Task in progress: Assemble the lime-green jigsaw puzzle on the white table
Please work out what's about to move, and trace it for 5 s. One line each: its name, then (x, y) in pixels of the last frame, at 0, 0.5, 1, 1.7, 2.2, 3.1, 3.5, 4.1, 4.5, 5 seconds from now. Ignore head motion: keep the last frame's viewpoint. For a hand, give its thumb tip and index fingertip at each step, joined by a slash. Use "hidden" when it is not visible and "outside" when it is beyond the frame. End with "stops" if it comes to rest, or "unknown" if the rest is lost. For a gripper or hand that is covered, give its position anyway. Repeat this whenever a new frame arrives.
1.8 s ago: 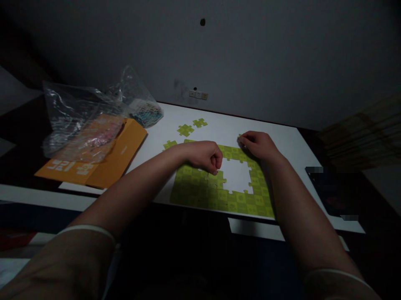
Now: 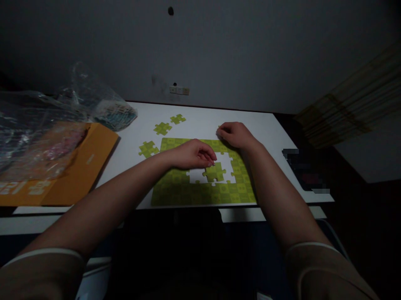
lime-green jigsaw piece: (215, 172) (212, 169) (197, 125) (201, 132) (210, 137) (212, 146) (218, 154) (224, 157) stops
left hand: (213, 169)/(215, 163) (210, 164)/(214, 159) (192, 124)/(187, 120) (198, 132)/(192, 127) (206, 143)/(203, 132) (207, 147)/(207, 137) (212, 154)/(219, 147) (218, 162)/(224, 157) (216, 167)/(224, 161) (215, 171)/(225, 160)
right hand: (218, 132)/(218, 135) (218, 132)/(217, 135) (219, 132)/(218, 134) (220, 129)/(219, 133) (211, 134)/(210, 129) (227, 105)/(222, 121) (222, 112)/(221, 124) (220, 119)/(220, 126) stops

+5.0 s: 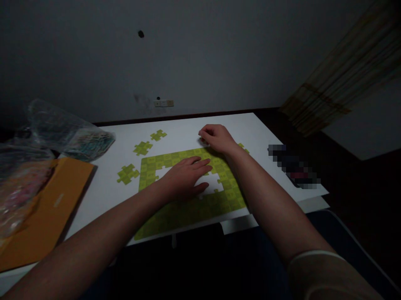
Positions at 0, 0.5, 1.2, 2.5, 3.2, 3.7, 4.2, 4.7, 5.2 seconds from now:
lime-green jigsaw piece: (204, 142) (206, 138) (207, 139) (185, 148) (185, 149) (184, 147) (186, 147) (189, 148) (191, 152)
left hand: (203, 184)/(212, 170) (198, 175)/(202, 169) (188, 165)/(195, 159) (178, 146)/(182, 144) (178, 144)/(181, 144) (177, 142)/(179, 142) (179, 145)/(178, 146) (150, 133)/(154, 129) (147, 132)/(152, 131)
right hand: (198, 132)/(201, 139) (206, 129)/(207, 135) (206, 144)/(207, 138) (188, 147)/(190, 142) (187, 148)/(190, 145) (187, 139)/(192, 147) (188, 150)/(190, 146) (191, 146)/(191, 144) (189, 148)/(189, 143)

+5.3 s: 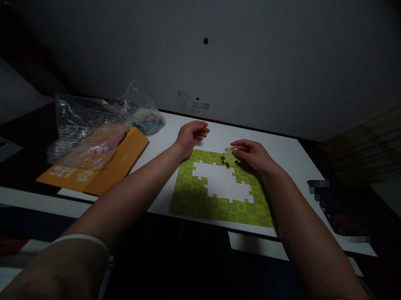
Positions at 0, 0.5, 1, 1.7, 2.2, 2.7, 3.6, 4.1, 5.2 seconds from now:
lime-green jigsaw piece: (230, 157) (228, 161) (228, 160) (225, 156) (226, 159) (226, 160) (226, 162) (226, 164) (231, 189)
left hand: (203, 126)/(205, 126) (223, 148)/(220, 145) (224, 157)/(223, 154) (222, 150)/(218, 147) (221, 155)/(219, 152) (222, 157)/(219, 154) (222, 158)/(216, 154) (222, 159)/(222, 156) (222, 183)/(227, 182)
right hand: (230, 152)/(230, 147) (228, 156)/(227, 150) (229, 151)/(227, 149) (229, 154)/(229, 152) (229, 156)/(229, 153) (230, 157)/(229, 154) (230, 158)/(229, 155) (230, 160)/(228, 158) (238, 189)/(235, 184)

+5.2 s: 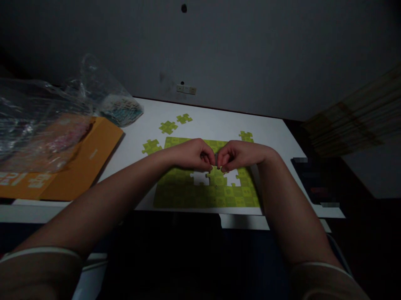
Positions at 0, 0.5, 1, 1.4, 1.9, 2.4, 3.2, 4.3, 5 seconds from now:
left hand: (208, 171)/(212, 169) (208, 171)/(212, 169) (208, 171)/(212, 170) (214, 174)/(213, 170) (217, 181)/(211, 169) (220, 188)/(216, 171) (220, 187)/(215, 172) (218, 188)/(217, 173) (217, 184)/(217, 172)

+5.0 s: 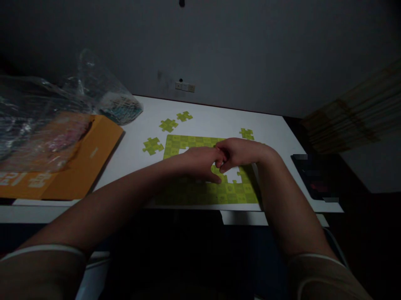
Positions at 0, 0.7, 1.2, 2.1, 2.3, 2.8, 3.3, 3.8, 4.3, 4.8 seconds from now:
lime-green jigsaw piece: (217, 172) (217, 173) (217, 172) (215, 170) (215, 170) (215, 170) (216, 169) (215, 164) (205, 169) (206, 174)
left hand: (218, 181)/(218, 169) (221, 186)/(224, 162) (218, 186)/(221, 165) (213, 178)/(221, 160) (212, 179)/(214, 161) (210, 177)/(217, 163) (212, 178)/(220, 162) (204, 166)/(224, 160) (203, 163)/(217, 164) (205, 170)/(217, 170)
right hand: (222, 173)/(220, 161) (223, 170)/(223, 159) (225, 163)/(221, 160) (224, 156)/(218, 153) (222, 144)/(218, 142) (225, 135)/(221, 135) (223, 138)/(220, 137) (222, 138)/(219, 138) stops

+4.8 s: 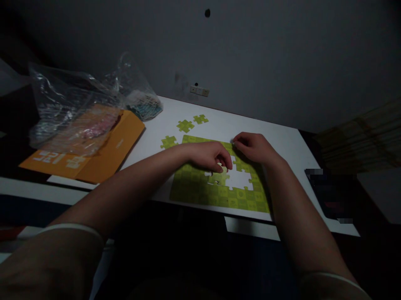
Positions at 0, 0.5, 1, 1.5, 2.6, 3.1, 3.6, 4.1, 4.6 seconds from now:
lime-green jigsaw piece: (219, 176) (218, 177) (215, 152) (208, 135) (218, 130) (224, 139) (227, 155) (227, 159) (228, 160)
left hand: (219, 172)/(231, 173) (217, 174)/(229, 176) (220, 149)/(227, 147) (213, 132)/(216, 128) (215, 129)/(213, 124) (220, 137)/(223, 130) (222, 158)/(230, 148) (226, 167)/(229, 156) (228, 169)/(230, 157)
right hand: (235, 144)/(232, 145) (233, 144)/(231, 146) (233, 145)/(231, 146) (232, 145)/(230, 146) (243, 127)/(238, 131) (230, 142)/(231, 138) (231, 147)/(230, 144) (236, 143)/(231, 142) (236, 146)/(231, 145)

